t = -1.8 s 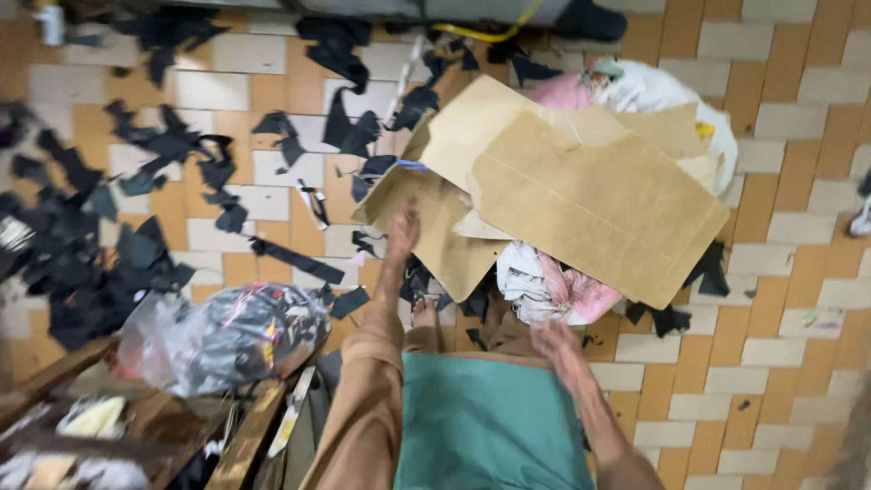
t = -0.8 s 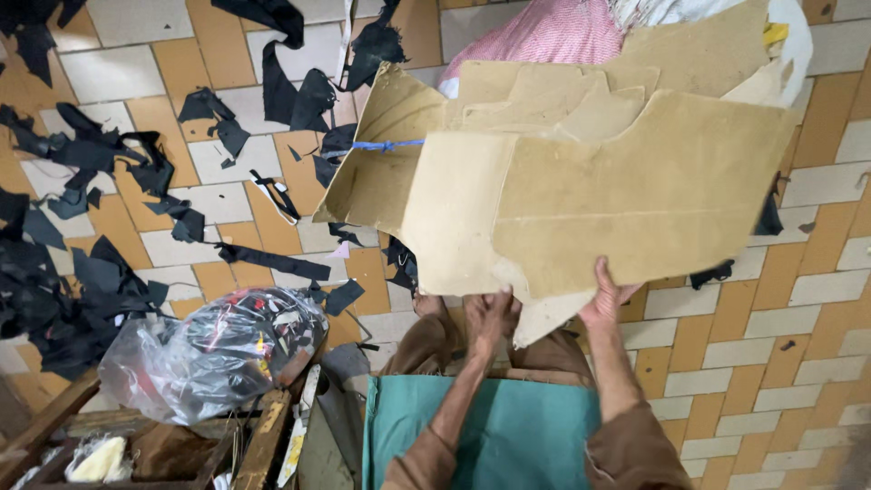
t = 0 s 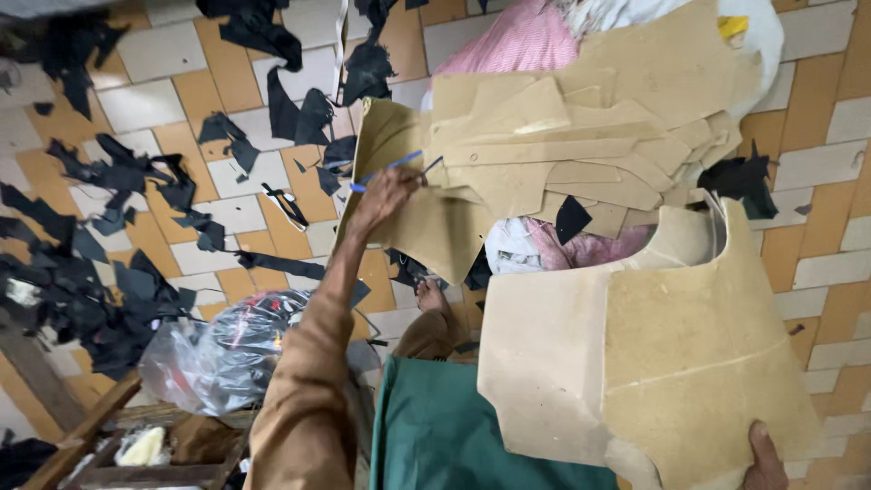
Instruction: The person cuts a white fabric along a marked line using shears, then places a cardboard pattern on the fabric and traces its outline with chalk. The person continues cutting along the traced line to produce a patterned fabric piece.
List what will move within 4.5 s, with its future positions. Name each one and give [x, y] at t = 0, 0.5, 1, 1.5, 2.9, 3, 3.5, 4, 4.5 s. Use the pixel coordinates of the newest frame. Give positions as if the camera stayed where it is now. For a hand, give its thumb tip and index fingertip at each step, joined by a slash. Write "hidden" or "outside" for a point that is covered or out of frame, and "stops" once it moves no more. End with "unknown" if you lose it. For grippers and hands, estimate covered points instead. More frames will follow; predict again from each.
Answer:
wide cardboard bodice patterns: [646, 354] [753, 460] outside outside [650, 125] [616, 135] [616, 135] [657, 167] [796, 190]
bundle of cardboard patterns on a blue string: [544, 150] [701, 223] [870, 286] outside [700, 173] stops
narrow creased cardboard sleeve pattern: hidden hidden hidden hidden [492, 133] [492, 133] [492, 133] [492, 133] [575, 143]
left hand: [441, 155]/[447, 152] outside unknown
right hand: [752, 402]/[759, 371] outside outside outside [514, 283]/[548, 246] [517, 370]/[561, 304] [507, 372]/[566, 308] [681, 287]/[680, 270] outside/[819, 260]

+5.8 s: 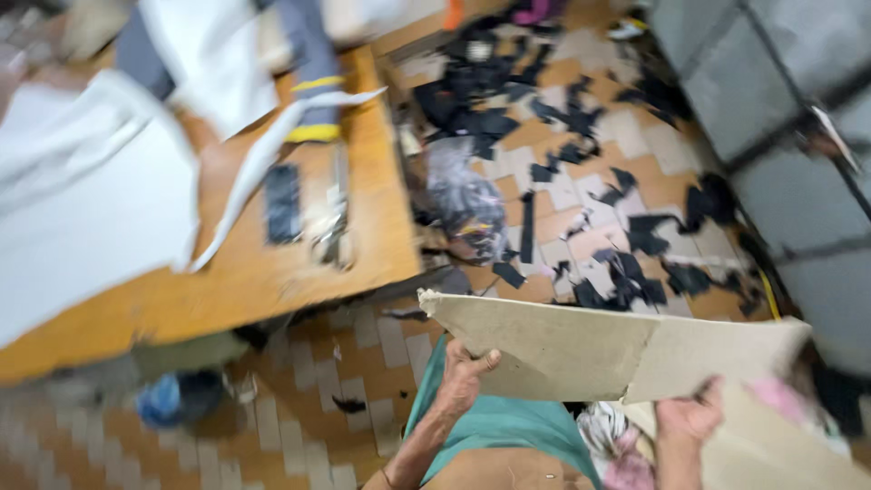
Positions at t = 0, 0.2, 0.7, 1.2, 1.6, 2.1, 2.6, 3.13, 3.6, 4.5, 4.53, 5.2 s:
narrow creased cardboard sleeve pattern: [612, 354] [530, 339] [347, 349] outside outside [12, 259] [62, 271] outside outside [97, 316] [97, 320] [29, 264]
left hand: [499, 352]/[500, 338] [417, 369]/[423, 363] [170, 458]/[139, 464] [85, 441]/[76, 418] outside [78, 302]/[64, 301] [114, 301]/[110, 309] outside [1, 285]/[15, 250] [49, 375]/[66, 363] [50, 379]/[64, 367] [38, 313]/[28, 299]
right hand: [725, 363]/[708, 337] [665, 344]/[652, 314] [411, 329]/[409, 299] [81, 378]/[96, 357] [145, 356]/[152, 345] [173, 224]/[191, 200] [232, 232]/[244, 223] [111, 356]/[116, 345] [113, 348]/[153, 310] [242, 335]/[259, 326] [243, 339]/[261, 326] [221, 234]/[245, 210]

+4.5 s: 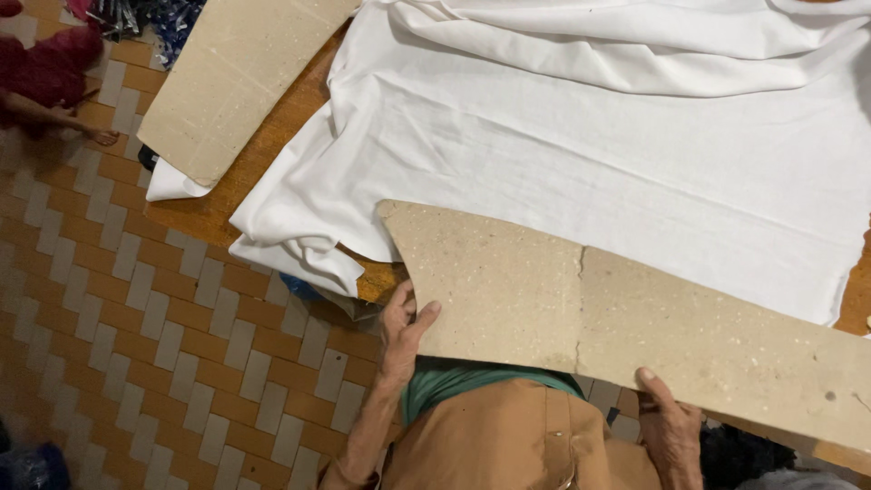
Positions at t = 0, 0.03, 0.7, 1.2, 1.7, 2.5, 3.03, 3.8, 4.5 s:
narrow creased cardboard sleeve pattern: [612, 313] [604, 315] [581, 197] [577, 217] [555, 216] [595, 227] [583, 223] [589, 223] [598, 229]
left hand: [438, 307]/[430, 284] [434, 310]/[425, 287] [413, 194]/[396, 162] [411, 214]/[399, 188] [416, 225]/[385, 197] [419, 233]/[407, 211] [422, 235]/[412, 214] [421, 235]/[409, 210] [429, 244]/[422, 217]
right hand: [650, 373]/[659, 365] [648, 377]/[661, 366] [817, 298]/[839, 273] [790, 301]/[804, 287] [825, 336]/[854, 323] [764, 308]/[801, 296] [789, 309]/[805, 289] [791, 313]/[829, 296] [792, 316]/[826, 301]

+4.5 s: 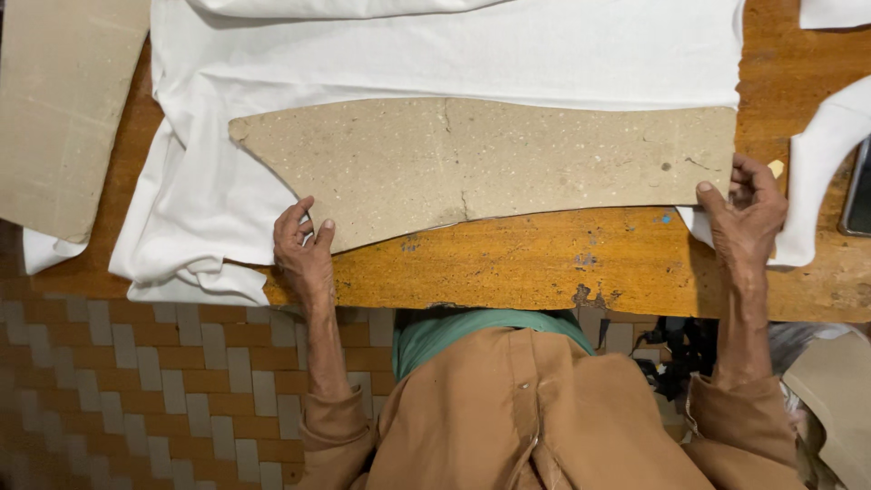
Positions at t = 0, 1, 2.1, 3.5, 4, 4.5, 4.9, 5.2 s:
yellow tailor's chalk: [774, 169] [774, 169] [774, 169] [750, 170] [679, 207] [680, 210] [802, 197] [756, 157]
left hand: [333, 226]/[314, 200] [371, 236]/[326, 208] [370, 250]/[316, 211] [626, 212]/[641, 194] [678, 232]/[655, 179] [670, 236]/[676, 169] [677, 237]/[676, 172] [678, 188]/[681, 155]
right hand: [702, 185]/[730, 160] [691, 196]/[706, 175] [696, 196]/[711, 174] [758, 173]/[756, 162] [687, 220]/[687, 204] [691, 224]/[687, 209] [794, 208]/[803, 196] [757, 169]/[765, 161]

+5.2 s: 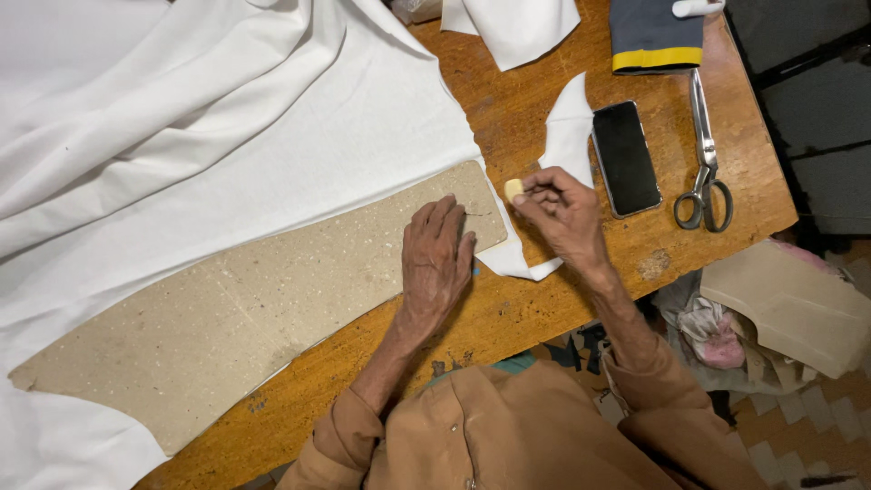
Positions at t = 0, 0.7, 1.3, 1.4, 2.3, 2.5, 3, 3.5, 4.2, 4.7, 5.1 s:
yellow tailor's chalk: [513, 191] [481, 157] [537, 228] [533, 219] [424, 198] [355, 246] [234, 294] [63, 318] [72, 304] [79, 293] [147, 290]
left hand: [472, 237]/[460, 208] [496, 225]/[469, 148] [501, 227]/[469, 148] [502, 225]/[470, 145] [317, 313]/[299, 295] [285, 326]/[256, 308] [95, 368]/outside [94, 351]/outside [104, 349]/outside [99, 364]/[11, 370] [91, 375]/[47, 353]
right hand: [522, 198]/[526, 188] [486, 169]/[490, 163] [539, 239]/[546, 227] [535, 230]/[542, 219] [426, 213]/[424, 187] [360, 256]/[353, 229] [239, 305]/[236, 288] [73, 313]/[61, 315] [77, 337]/[48, 345] [82, 293]/[80, 283] [150, 296]/[157, 282]

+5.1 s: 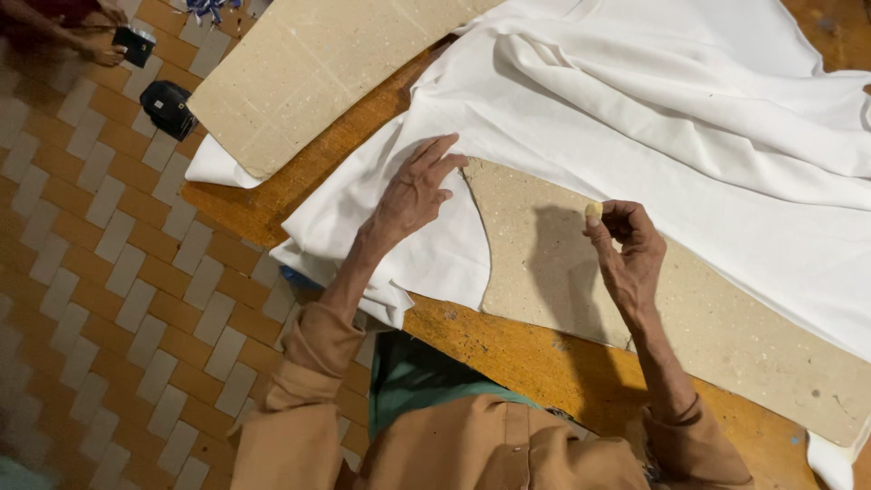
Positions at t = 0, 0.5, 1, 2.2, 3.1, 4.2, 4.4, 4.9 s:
yellow tailor's chalk: [593, 211] [482, 186] [485, 178] [511, 287] [645, 358] hidden hidden [596, 200]
left hand: [447, 198]/[459, 163] [459, 196]/[484, 177] [464, 197]/[492, 179] [481, 276]/[511, 217] [443, 230]/[433, 181] [477, 200]/[455, 142] [482, 193]/[455, 140] [507, 200]/[499, 154]
right hand: [592, 217]/[599, 212] [494, 202]/[495, 190] [484, 194]/[487, 184] [509, 292]/[513, 294] [643, 365]/[651, 359] [470, 189]/[469, 169] [506, 204]/[504, 180] [597, 208]/[602, 203]

